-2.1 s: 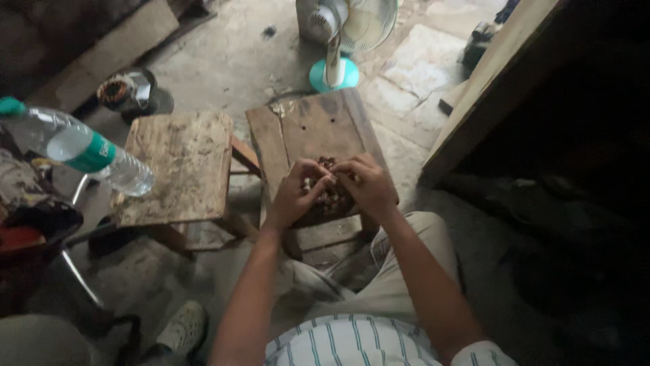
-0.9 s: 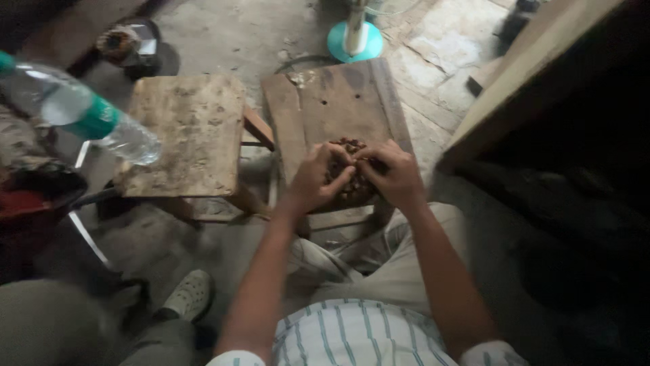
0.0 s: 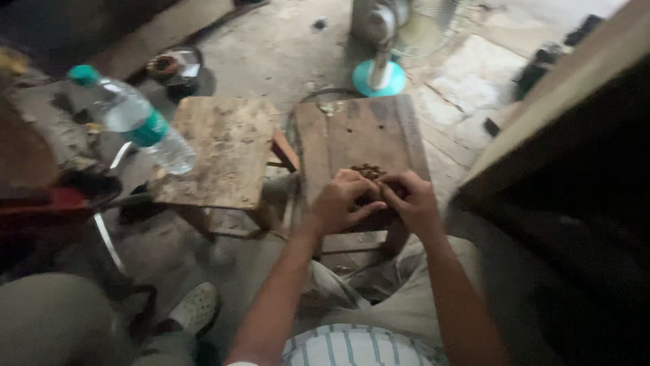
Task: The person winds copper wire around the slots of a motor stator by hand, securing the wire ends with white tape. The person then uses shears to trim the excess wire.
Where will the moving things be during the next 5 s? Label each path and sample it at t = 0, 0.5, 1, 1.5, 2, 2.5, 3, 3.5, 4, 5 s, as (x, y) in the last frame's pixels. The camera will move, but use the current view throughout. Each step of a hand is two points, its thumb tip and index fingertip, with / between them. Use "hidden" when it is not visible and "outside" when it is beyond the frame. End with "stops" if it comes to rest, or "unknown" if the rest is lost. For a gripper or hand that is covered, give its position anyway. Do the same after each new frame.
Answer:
thin wire lead: (377, 183) (376, 185) (375, 187) (376, 187) (376, 187) (372, 188) (370, 187) (370, 189) (372, 194) (381, 212)
left hand: (381, 208)/(373, 194) (376, 205)/(370, 192) (371, 197)/(363, 181) (370, 198)/(362, 182) (369, 199)/(361, 184) (368, 198)/(360, 182) stops
right hand: (383, 187)/(385, 179) (380, 187)/(378, 179) (381, 186)/(381, 177) (380, 187)/(380, 179) (380, 187)/(380, 178) (375, 192)/(373, 179) (376, 188)/(375, 178) (374, 191)/(375, 184) (384, 198)/(380, 192) (394, 218)/(394, 213)

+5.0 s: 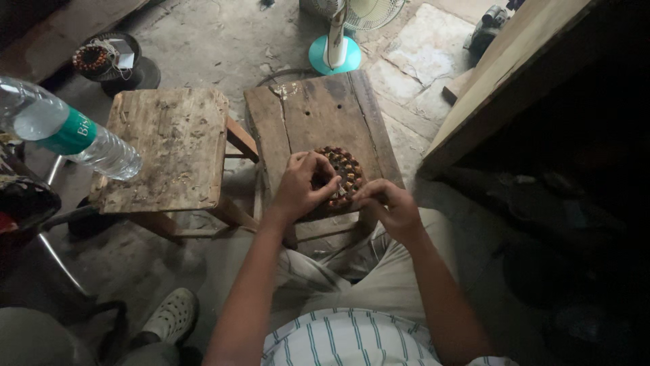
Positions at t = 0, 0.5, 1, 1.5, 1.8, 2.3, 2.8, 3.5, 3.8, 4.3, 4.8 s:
thin wire lead: (350, 198) (364, 195) (364, 198) (363, 196) (365, 193) (361, 196) (361, 198) stops
left hand: (337, 182)/(325, 165) (341, 192)/(335, 181) (344, 192)/(336, 184) (347, 192)/(336, 183) (347, 189)/(336, 182) (353, 194)/(337, 184) (352, 194)/(337, 183) (348, 188)/(339, 180) stops
right hand: (364, 203)/(363, 198) (387, 190)/(388, 185) (384, 196)/(380, 193) (384, 193)/(381, 190) (382, 192)/(378, 187) (375, 195)/(371, 190) (375, 195)/(372, 191) (376, 200)/(373, 197) stops

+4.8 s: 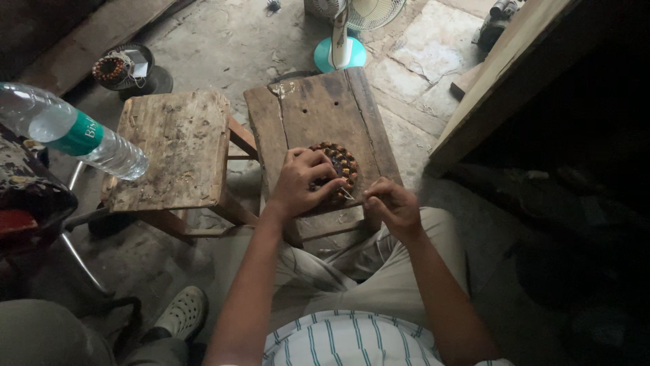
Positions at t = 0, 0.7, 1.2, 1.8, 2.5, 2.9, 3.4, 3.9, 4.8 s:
thin wire lead: (356, 198) (358, 197) (358, 197) (356, 200) (359, 186) (351, 185) (344, 169) (342, 175) (339, 181)
left hand: (342, 185)/(332, 179) (345, 196)/(339, 185) (346, 199)/(336, 185) (349, 206)/(334, 177) (341, 187)/(335, 178) (338, 183)/(333, 173) (338, 183)/(333, 171) (336, 178)/(330, 171) (334, 186)/(325, 171)
right hand: (370, 200)/(366, 196) (372, 200)/(368, 196) (372, 199)/(368, 195) (373, 197)/(370, 194) (372, 190)/(370, 186) (365, 184)/(361, 178) (354, 164)/(351, 154) (344, 165)/(344, 158) (341, 174)/(340, 167)

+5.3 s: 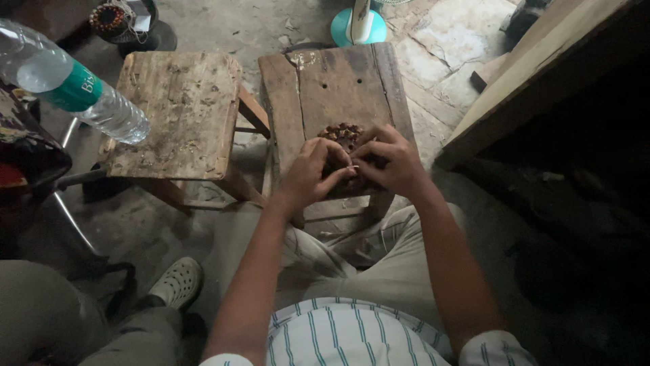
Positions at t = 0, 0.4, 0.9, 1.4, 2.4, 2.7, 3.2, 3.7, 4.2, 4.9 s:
thin wire lead: (354, 166) (353, 164) (351, 160) (361, 164) (361, 182) stops
left hand: (351, 172)/(339, 155) (349, 170)/(340, 154) (349, 169)/(336, 152) (350, 165)/(350, 155) (350, 159)/(346, 140) (349, 158)/(346, 145) (348, 159)/(344, 148) (349, 160)/(345, 145) stops
right hand: (356, 165)/(355, 156) (356, 165)/(356, 155) (357, 165)/(353, 157) (363, 174)/(366, 161) (363, 187)/(369, 184) (373, 185)/(376, 181) (371, 191)/(374, 188) (374, 182)/(375, 180) (372, 173)/(372, 169) (365, 182)/(373, 176)

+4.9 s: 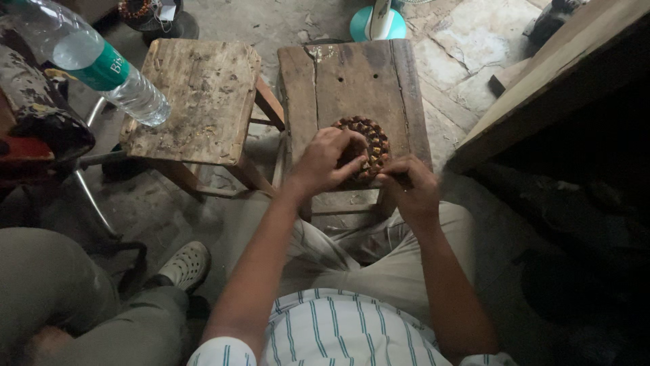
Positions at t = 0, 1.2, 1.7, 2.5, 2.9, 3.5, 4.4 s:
thin wire lead: (375, 174) (369, 172) (367, 174) (367, 164) (360, 152) stops
left hand: (363, 159)/(360, 143) (365, 157)/(364, 146) (358, 152)/(365, 140) (364, 147)/(360, 131) (362, 131)/(354, 123) (361, 130)/(349, 120) (353, 146)/(347, 132)
right hand: (378, 177)/(386, 172) (369, 178)/(379, 171) (370, 180)/(382, 172) (370, 170)/(377, 160) (364, 159)/(369, 154) (363, 156)/(365, 151) (363, 157)/(366, 149)

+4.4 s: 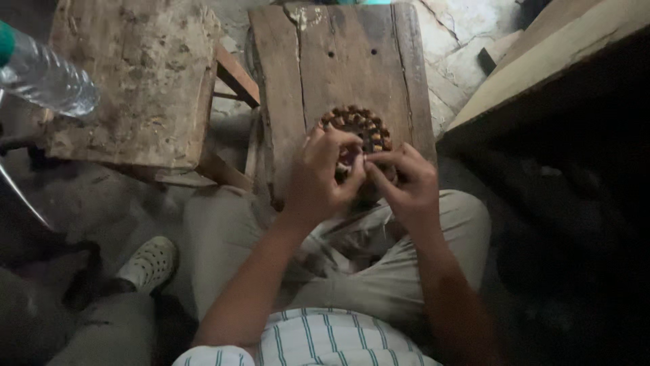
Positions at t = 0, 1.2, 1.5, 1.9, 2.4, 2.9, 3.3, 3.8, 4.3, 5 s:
thin wire lead: (365, 159) (363, 172) (361, 170) (365, 167) (369, 166) (370, 169) (370, 171) (367, 177) (368, 174) (366, 170)
left hand: (360, 158)/(354, 142) (359, 171)/(345, 155) (360, 172)/(346, 157) (360, 173)/(354, 157) (365, 170)/(347, 163) (365, 172)/(341, 167) (367, 175)/(343, 169) (361, 178)/(338, 172) (363, 177)/(341, 169) (361, 174)/(340, 165)
right hand: (369, 168)/(372, 158) (365, 187)/(367, 177) (366, 181)/(367, 172) (369, 175)/(371, 166) (373, 168)/(377, 162) (372, 171)/(379, 168) (374, 172)/(381, 168) (373, 175)/(376, 169) (373, 172)/(382, 166) (369, 172)/(377, 169)

